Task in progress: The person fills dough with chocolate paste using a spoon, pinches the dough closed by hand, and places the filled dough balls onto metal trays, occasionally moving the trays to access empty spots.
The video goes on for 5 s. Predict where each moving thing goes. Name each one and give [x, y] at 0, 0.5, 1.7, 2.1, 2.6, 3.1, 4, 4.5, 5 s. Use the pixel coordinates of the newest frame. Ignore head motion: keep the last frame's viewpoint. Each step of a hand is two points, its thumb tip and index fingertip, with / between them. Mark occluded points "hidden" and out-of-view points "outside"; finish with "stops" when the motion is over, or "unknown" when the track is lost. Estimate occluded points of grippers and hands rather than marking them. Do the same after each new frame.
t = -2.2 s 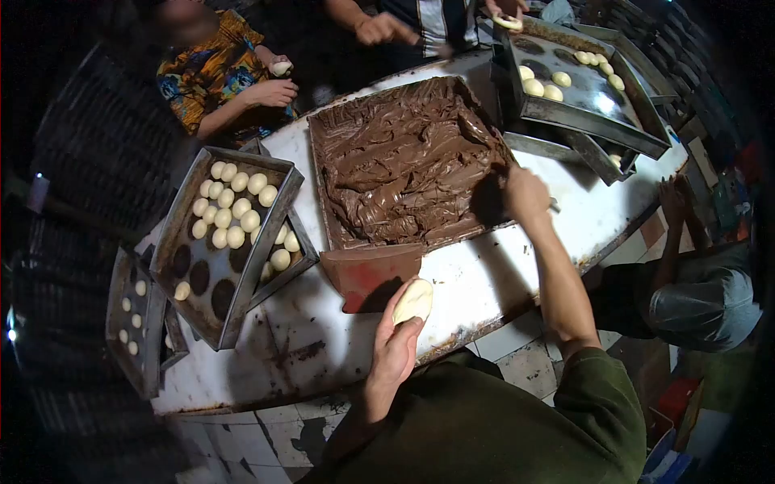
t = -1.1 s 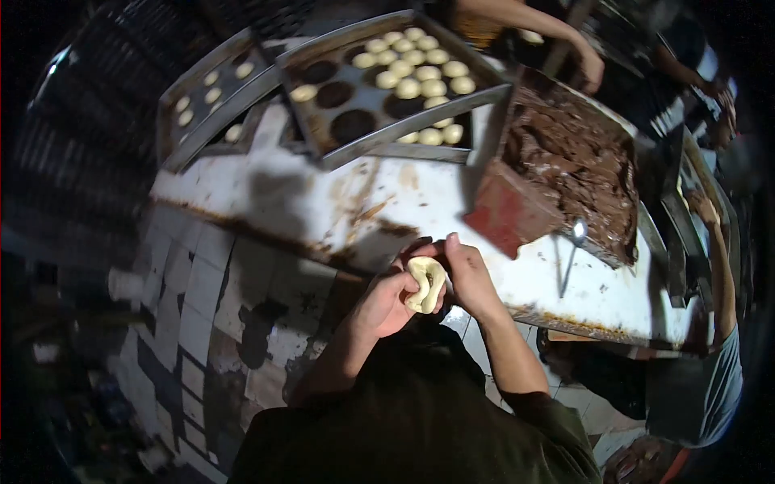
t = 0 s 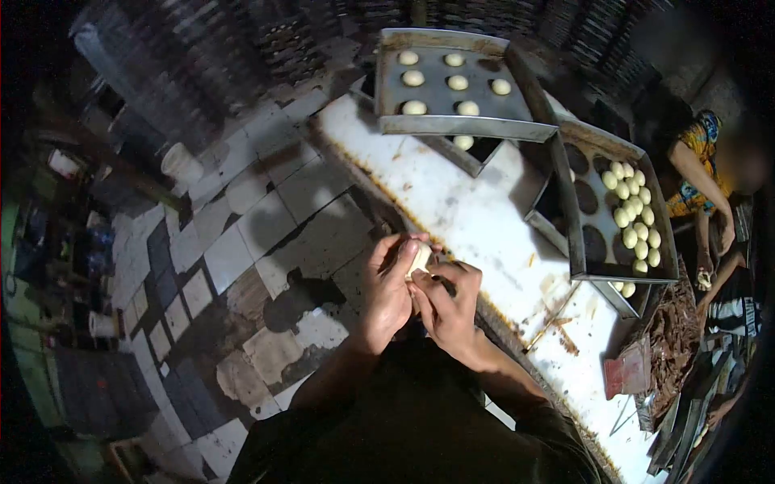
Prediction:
metal spoon: [627, 405] [627, 405] [627, 405] [627, 405] [627, 405] [627, 405] [643, 403] [656, 398] [660, 391]
pale dough ball: [418, 259] [478, 188] [507, 108] [514, 113] stops
pale dough ball: hidden hidden hidden hidden hidden [611, 203] [578, 421] [641, 434] [665, 389]
left hand: [409, 241]/[413, 231] [470, 174]/[482, 173] [406, 101]/[437, 117] [407, 123]/[438, 134] [490, 219]/[507, 224] [467, 325]/[486, 322] [582, 420]/[592, 409] [633, 445]/[644, 429] [667, 380]/[669, 379]
right hand: [415, 282]/[423, 268] [471, 196]/[484, 190] [512, 98]/[519, 100] [532, 100]/[536, 103] [614, 193]/[615, 188] [606, 202]/[608, 197] [639, 410]/[648, 418] [664, 411]/[671, 402] [672, 409]/[675, 401]

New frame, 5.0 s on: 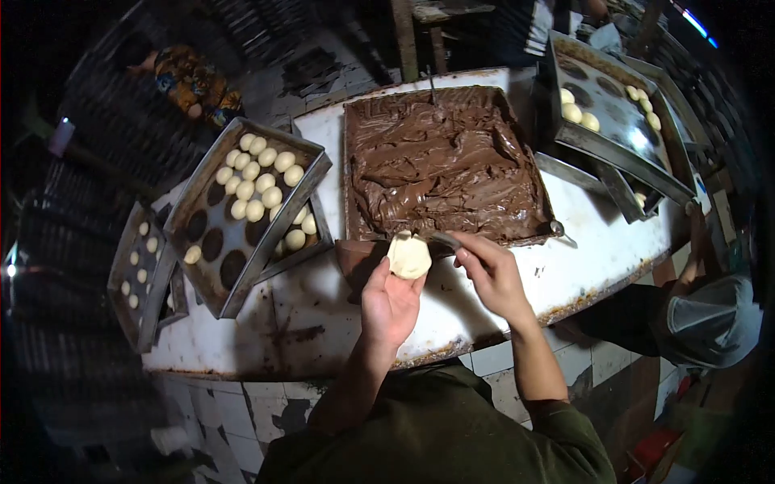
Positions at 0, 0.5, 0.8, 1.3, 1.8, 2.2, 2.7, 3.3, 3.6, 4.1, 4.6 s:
metal spoon: [441, 241] [460, 223] [413, 273] [471, 258] [472, 277] stops
pale dough ball: [409, 255] [397, 285] [392, 275] [334, 336] [247, 444] [208, 465] [166, 416] [134, 384] [121, 362] [105, 344] [95, 309]
left hand: [384, 256]/[404, 238] [374, 289]/[392, 268] [355, 282]/[387, 256] [318, 350]/[318, 298] [241, 442]/[232, 427] [204, 463]/[199, 455] [163, 415]/[159, 407] [129, 386]/[125, 375] [116, 363]/[115, 356] [103, 345]/[100, 336] [95, 344]/[103, 325]
right hand: [465, 248]/[457, 233] [477, 225]/[473, 225] [436, 283]/[424, 265] [457, 291]/[464, 272] [255, 457]/[245, 452] [211, 471]/[205, 465] [171, 423]/[165, 419] [131, 378]/[133, 374] [127, 372]/[121, 368] [101, 342]/[95, 336] [94, 315]/[88, 303]

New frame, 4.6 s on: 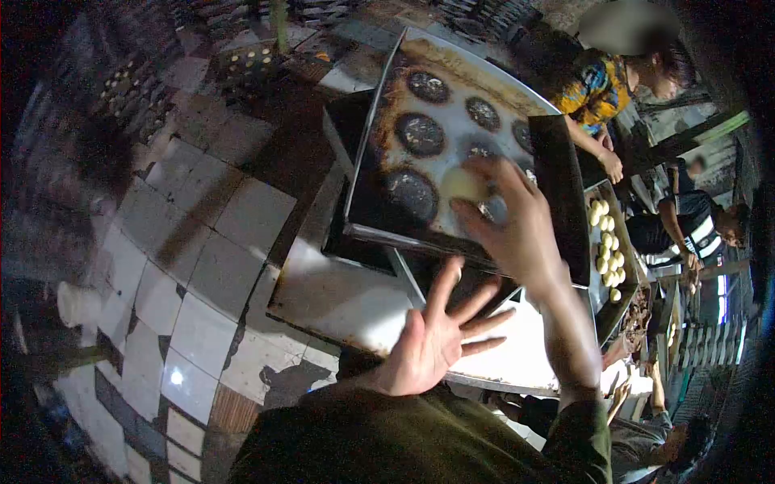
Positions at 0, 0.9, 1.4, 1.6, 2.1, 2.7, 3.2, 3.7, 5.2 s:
metal spoon: [623, 368] [623, 368] [623, 368] [623, 368] [628, 365] [645, 351] [651, 361] [633, 360] hidden
pale dough ball: [461, 188] [429, 203] stops
pale dough ball: hidden [609, 259] [597, 356] [562, 411] [578, 416] [627, 371] [638, 359] [637, 366] [511, 464]
left hand: [401, 299]/[461, 255] [533, 397]/[529, 385] [588, 390]/[586, 377] [564, 411]/[566, 400] [588, 424]/[593, 409] [632, 383]/[635, 368] [646, 357]/[646, 353] [646, 370]/[644, 351] [516, 476]/[520, 471]
right hand: [459, 203]/[475, 158] [608, 263]/[610, 256] [600, 378]/[605, 373] [587, 417]/[586, 412] [624, 371]/[633, 371] [648, 354]/[647, 354] [650, 368]/[654, 362] [624, 369]/[635, 362] [520, 472]/[525, 468]

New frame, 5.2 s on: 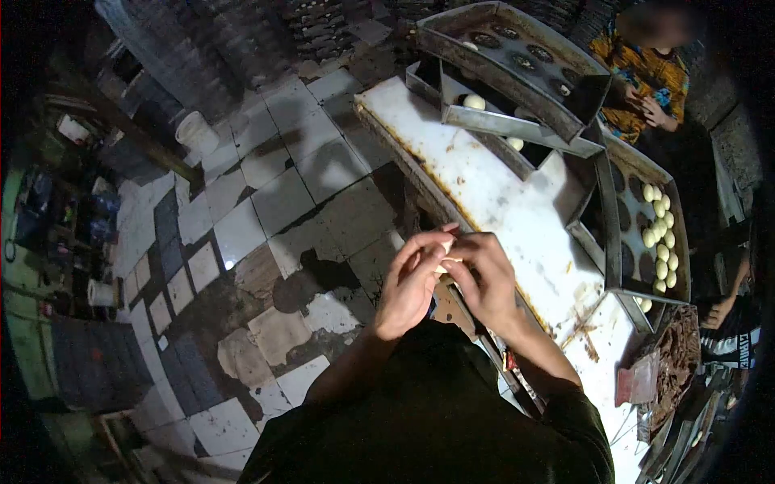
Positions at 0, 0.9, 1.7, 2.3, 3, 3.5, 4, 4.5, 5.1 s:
metal spoon: hidden hidden hidden hidden hidden [676, 422] [651, 426] [672, 415] [675, 408]
pale dough ball: [444, 255] [439, 78] [459, 26] [504, 64] [506, 70] stops
pale dough ball: hidden hidden hidden hidden [659, 243] [557, 344] [573, 408] [646, 427] [676, 401]
left hand: [438, 247]/[446, 237] [431, 68]/[445, 68] [435, 16]/[469, 27] [401, 64]/[432, 76] [524, 201]/[542, 203] [553, 326]/[564, 322] [574, 412]/[587, 399] [643, 429]/[651, 420] [679, 392]/[679, 396]
right hand: [448, 260]/[456, 248] [438, 91]/[445, 74] [449, 28]/[463, 12] [501, 62]/[505, 60] [653, 241]/[656, 245] [586, 341]/[590, 331] [639, 423]/[647, 431] [664, 421]/[669, 416] [659, 422]/[672, 413]

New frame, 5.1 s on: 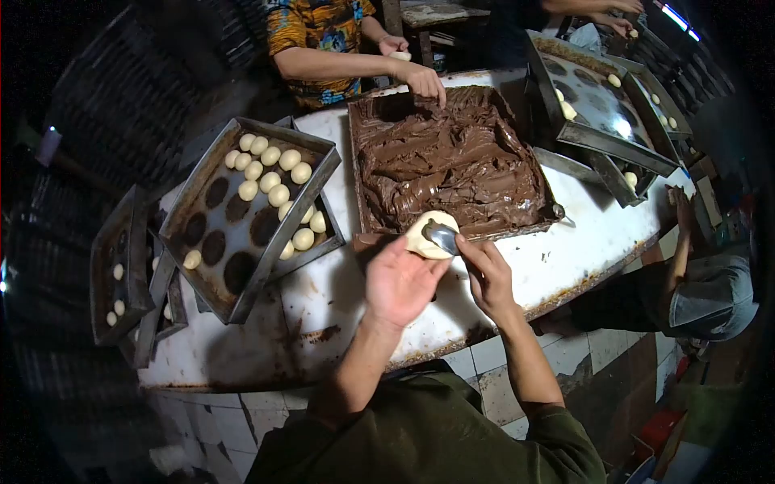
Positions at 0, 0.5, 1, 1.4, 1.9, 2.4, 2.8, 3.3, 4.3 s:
metal spoon: [444, 240] [488, 261] stops
pale dough ball: [431, 235] [342, 329] [214, 444] [180, 463] [145, 407] [118, 374] [103, 368] [107, 287] [119, 299]
left hand: [403, 236]/[430, 219] [326, 337]/[329, 294] [216, 447]/[208, 433] [179, 464]/[175, 455] [141, 410]/[137, 398] [114, 379]/[112, 365] [99, 364]/[99, 358] [95, 362]/[104, 344] [145, 397]/[155, 378]
right hand: [474, 258]/[464, 235] [398, 284]/[393, 278] [216, 447]/[210, 441] [182, 466]/[178, 461] [142, 402]/[141, 396] [122, 376]/[124, 375] [96, 364]/[93, 360] [111, 292]/[105, 283] [277, 201]/[279, 187]

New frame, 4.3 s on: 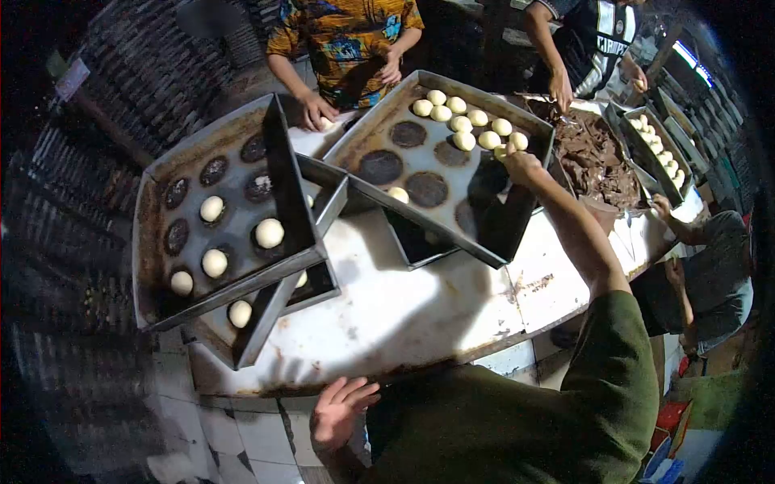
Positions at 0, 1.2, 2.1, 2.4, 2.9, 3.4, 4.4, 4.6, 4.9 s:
metal spoon: [630, 227] [630, 227] [634, 179] [645, 188] [635, 212] [669, 299] hidden hidden hidden
pale dough ball: [504, 152] [585, 342] [633, 208] [636, 188] [625, 222] [544, 380] [343, 443] [333, 416] [272, 394]
left hand: [323, 416]/[342, 374] [590, 347]/[585, 322] [634, 205]/[630, 198] [629, 182]/[632, 179] [628, 223]/[609, 199] [535, 376]/[529, 356] [329, 435]/[312, 425] [318, 416]/[311, 397] [257, 397]/[259, 379]
right hand: [509, 157]/[511, 146] [606, 235]/[617, 229] [637, 181]/[636, 184] [643, 200]/[643, 186] [628, 228]/[635, 209] [563, 389]/[560, 382] [359, 445]/[347, 439] [325, 411]/[324, 401] [286, 404]/[276, 393]

